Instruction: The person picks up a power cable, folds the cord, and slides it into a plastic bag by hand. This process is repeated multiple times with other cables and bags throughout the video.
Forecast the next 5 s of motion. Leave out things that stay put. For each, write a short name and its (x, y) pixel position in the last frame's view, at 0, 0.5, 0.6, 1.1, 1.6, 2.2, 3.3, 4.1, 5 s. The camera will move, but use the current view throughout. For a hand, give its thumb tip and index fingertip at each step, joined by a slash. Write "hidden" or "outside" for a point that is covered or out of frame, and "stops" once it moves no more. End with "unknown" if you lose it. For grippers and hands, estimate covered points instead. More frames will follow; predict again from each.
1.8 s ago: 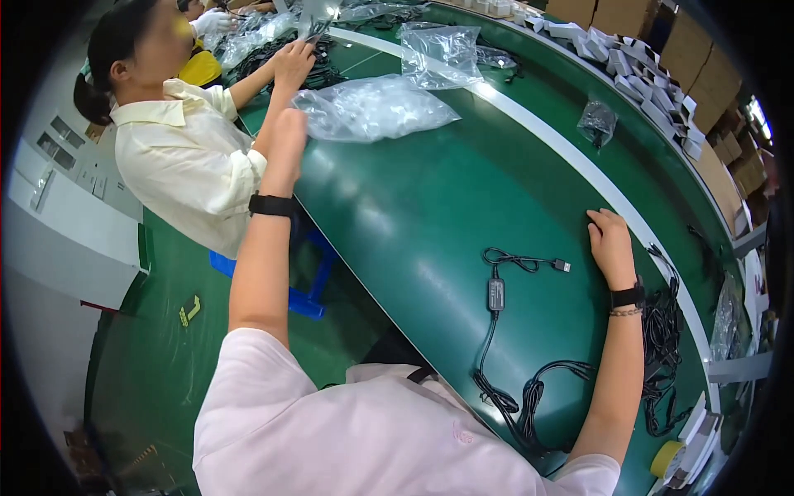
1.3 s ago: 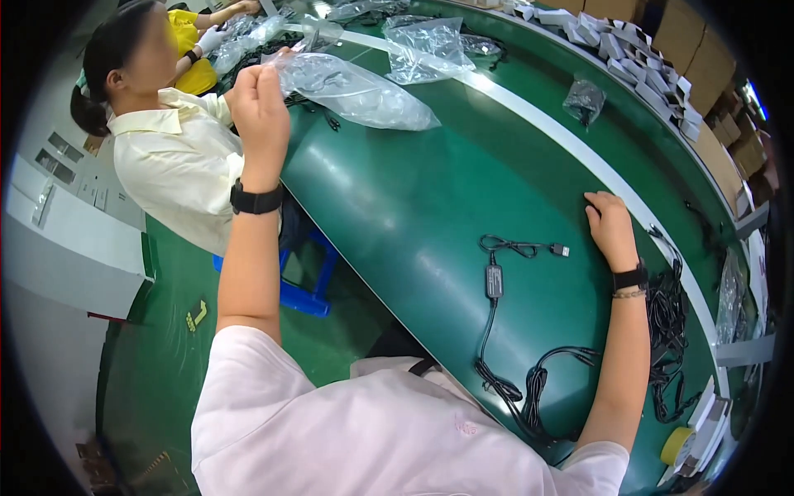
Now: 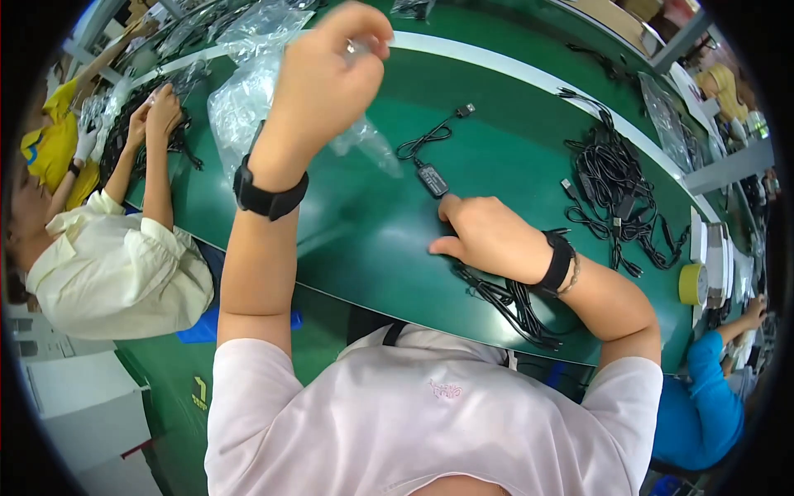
black USB power cable: (440, 192) (491, 135) (488, 112) (389, 81) (402, 87) (438, 123) (554, 102) (550, 120) (519, 117)
small clear plastic bag: (366, 139) (366, 176) (380, 190) (418, 165) (415, 204) (446, 201) (446, 141) (391, 136) (395, 126)
left hand: (360, 50)/(375, 26) (415, 143)/(438, 85) (453, 169)/(465, 106) (307, 46)/(345, 42) (328, 54)/(371, 43) (432, 80)/(419, 77) (403, 65)/(379, 53) (433, 179)/(426, 147) (434, 144)/(421, 143)
right hand: (452, 235)/(451, 213) (534, 152)/(540, 135) (550, 122)/(552, 103) (458, 162)/(446, 134) (478, 105)/(456, 116) (469, 166)/(441, 123) (598, 98)/(594, 73) (608, 90)/(593, 67) (563, 88)/(552, 78)

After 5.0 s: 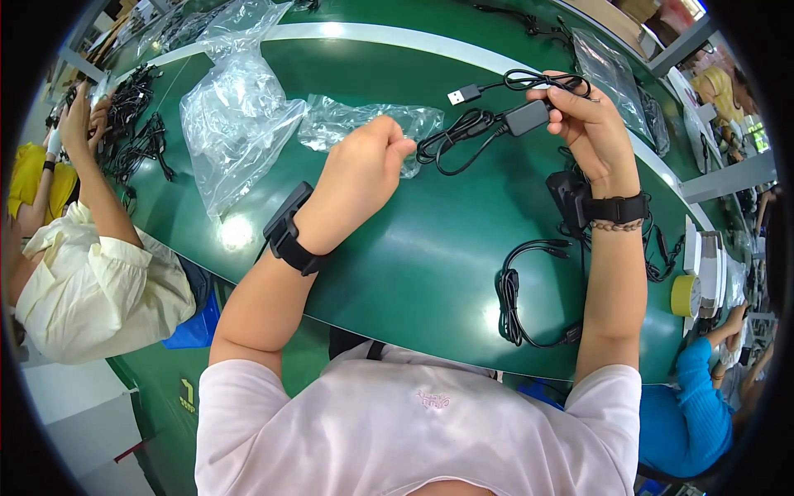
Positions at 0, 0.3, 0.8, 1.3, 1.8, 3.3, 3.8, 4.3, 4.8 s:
black USB power cable: (505, 118) (496, 92) (473, 111) (476, 117) (452, 146) (413, 200) (490, 135) (477, 131) (502, 106)
small clear plastic bag: (366, 129) (359, 122) (336, 143) (331, 123) (312, 99) (385, 132) (347, 128) (372, 131) (376, 84)
left hand: (408, 148)/(394, 147) (413, 138)/(396, 138) (401, 116)/(399, 131) (409, 123)/(398, 133) (385, 98)/(379, 110) (363, 98)/(360, 107) (409, 127)/(407, 127) (417, 135)/(418, 112) (409, 128)/(403, 82)
right hand: (555, 86)/(543, 75) (547, 81)/(537, 69) (507, 100)/(505, 82) (497, 129)/(497, 109) (475, 149)/(479, 143) (481, 306)/(485, 293) (535, 145)/(534, 138) (515, 143)/(503, 131) (534, 124)/(543, 101)

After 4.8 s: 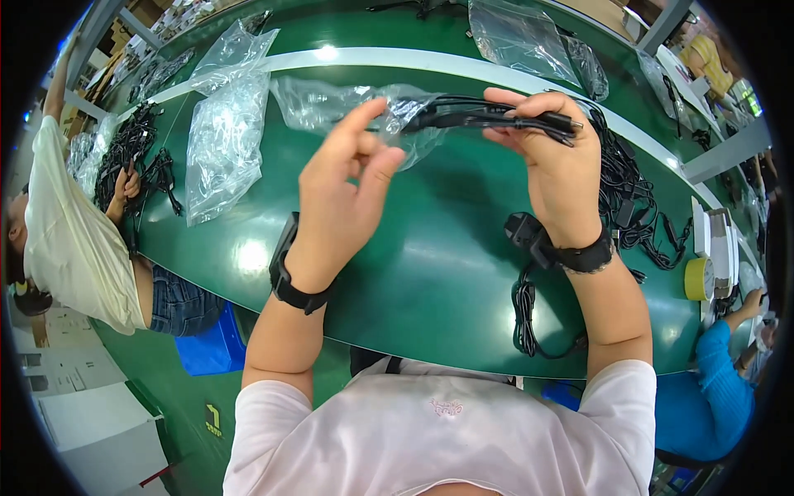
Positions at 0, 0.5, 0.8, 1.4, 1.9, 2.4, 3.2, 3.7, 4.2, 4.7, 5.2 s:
black USB power cable: (484, 117) (442, 155) (422, 153) (460, 131) (611, 42) hidden hidden (525, 23) stops
small clear plastic bag: (356, 114) (368, 138) (389, 166) (449, 145) (611, 34) hidden hidden (524, 19) stops
black USB power cable: (418, 6) (418, 6) (418, 6) (418, 6) (418, 6) (418, 6) (391, 13) (415, 107) (359, 139) (351, 138) (318, 114)
left hand: (395, 151)/(383, 107) (399, 165)/(398, 148) (372, 148)/(367, 134) (387, 49)/(386, 38) (358, 119)/(353, 118) (340, 136)/(330, 130) (403, 151)/(309, 64) (341, 53)/(359, 58) (273, 61)/(292, 60) (277, 69)/(289, 83) (231, 74)/(252, 72)
right hand: (518, 131)/(522, 106) (468, 162)/(449, 146) (434, 193)/(421, 128) (525, 116)/(514, 59) outside outside outside (463, 119)/(460, 108) (417, 218)/(405, 188) (395, 201)/(396, 189) (465, 131)/(455, 93)

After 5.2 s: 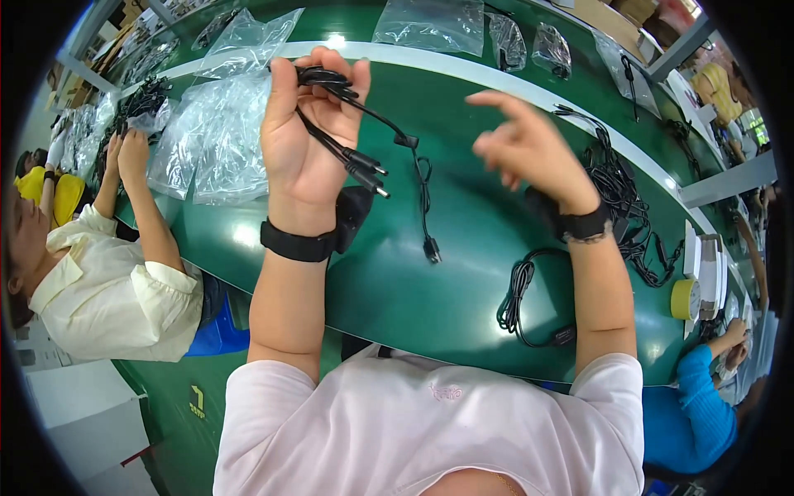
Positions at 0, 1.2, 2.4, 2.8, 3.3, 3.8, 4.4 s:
black USB power cable: (366, 124) (481, 94) (381, 158) (368, 155) (445, 98) (470, 107) (472, 110)
left hand: (269, 66)/(293, 68) (451, 135)/(464, 127) (398, 94)/(391, 94) (332, 86)/(356, 101) (379, 140)/(366, 99) (225, 211)/(219, 208) (210, 207)/(211, 217)
right hand: (484, 144)/(477, 106) (614, 75)/(604, 87) (422, 195)/(403, 169) (409, 203)/(401, 159) (470, 133)/(452, 116) (484, 126)/(467, 114) (485, 130)/(467, 117)

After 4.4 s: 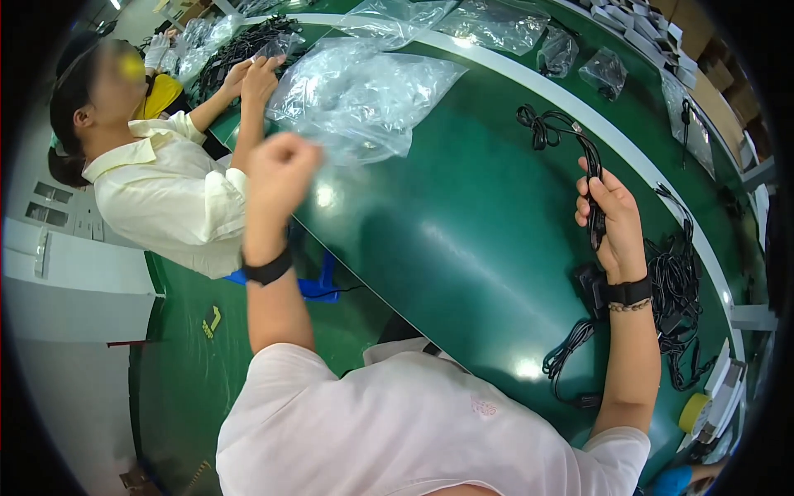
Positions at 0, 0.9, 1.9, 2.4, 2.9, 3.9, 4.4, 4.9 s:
black USB power cable: (583, 155) (623, 159) (609, 157) (612, 144) (654, 177) (634, 229) (575, 248) (602, 224)
small clear plastic bag: (333, 151) (518, 171) (575, 154) (570, 154) (588, 199) (552, 179) (518, 178) (538, 165)
left hand: (315, 150)/(313, 160) (502, 89)/(506, 86) (499, 100)/(470, 78) (545, 162)/(545, 161) (552, 212)/(556, 209) (578, 221)/(575, 203) (578, 189)/(575, 190) (565, 229)/(558, 198)
right hand: (593, 178)/(580, 160) (637, 179)/(609, 145) (608, 170)/(602, 149) (614, 170)/(613, 152) (664, 200)/(659, 167) (641, 243)/(638, 223) (599, 265)/(597, 238) (604, 248)/(613, 221)

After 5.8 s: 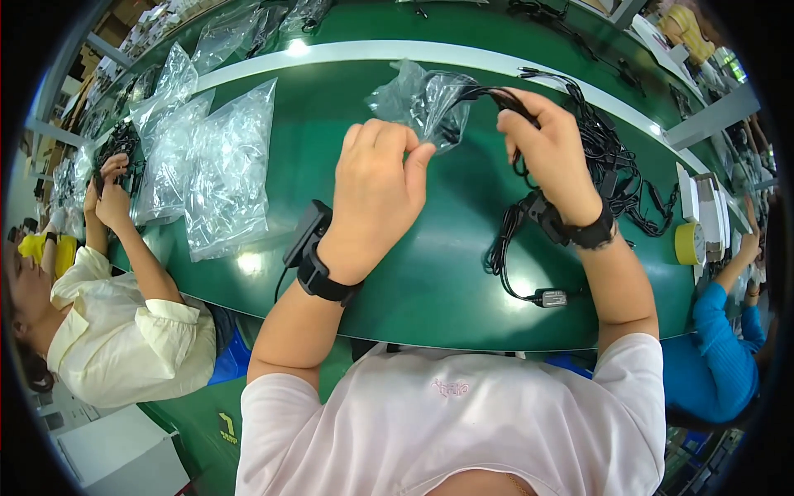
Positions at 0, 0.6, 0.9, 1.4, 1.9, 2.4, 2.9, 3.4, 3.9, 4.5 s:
black USB power cable: (494, 109) (465, 158) (437, 139) (455, 150) (450, 151) (414, 138) (423, 134) (461, 23) outside outside
small clear plastic bag: (422, 104) (381, 165) (388, 123) (410, 127) (411, 131) (410, 138) (424, 138) (461, 11) outside outside
left hand: (425, 148)/(413, 150) (419, 157)/(422, 149) (423, 149)/(422, 145) (444, 177)/(454, 162) (449, 166)/(446, 166) (475, 192)/(465, 187) (413, 136)/(412, 138) (397, 130)/(390, 115) (384, 135)/(384, 127) (398, 145)/(397, 136)
right hand: (500, 128)/(488, 103) (460, 155)/(439, 140) (471, 161)/(448, 136) (455, 144)/(431, 121) (466, 128)/(431, 103) (460, 129)/(445, 114) (467, 150)/(440, 122) outside (446, 64)/(439, 54) (521, 30)/(531, 29)

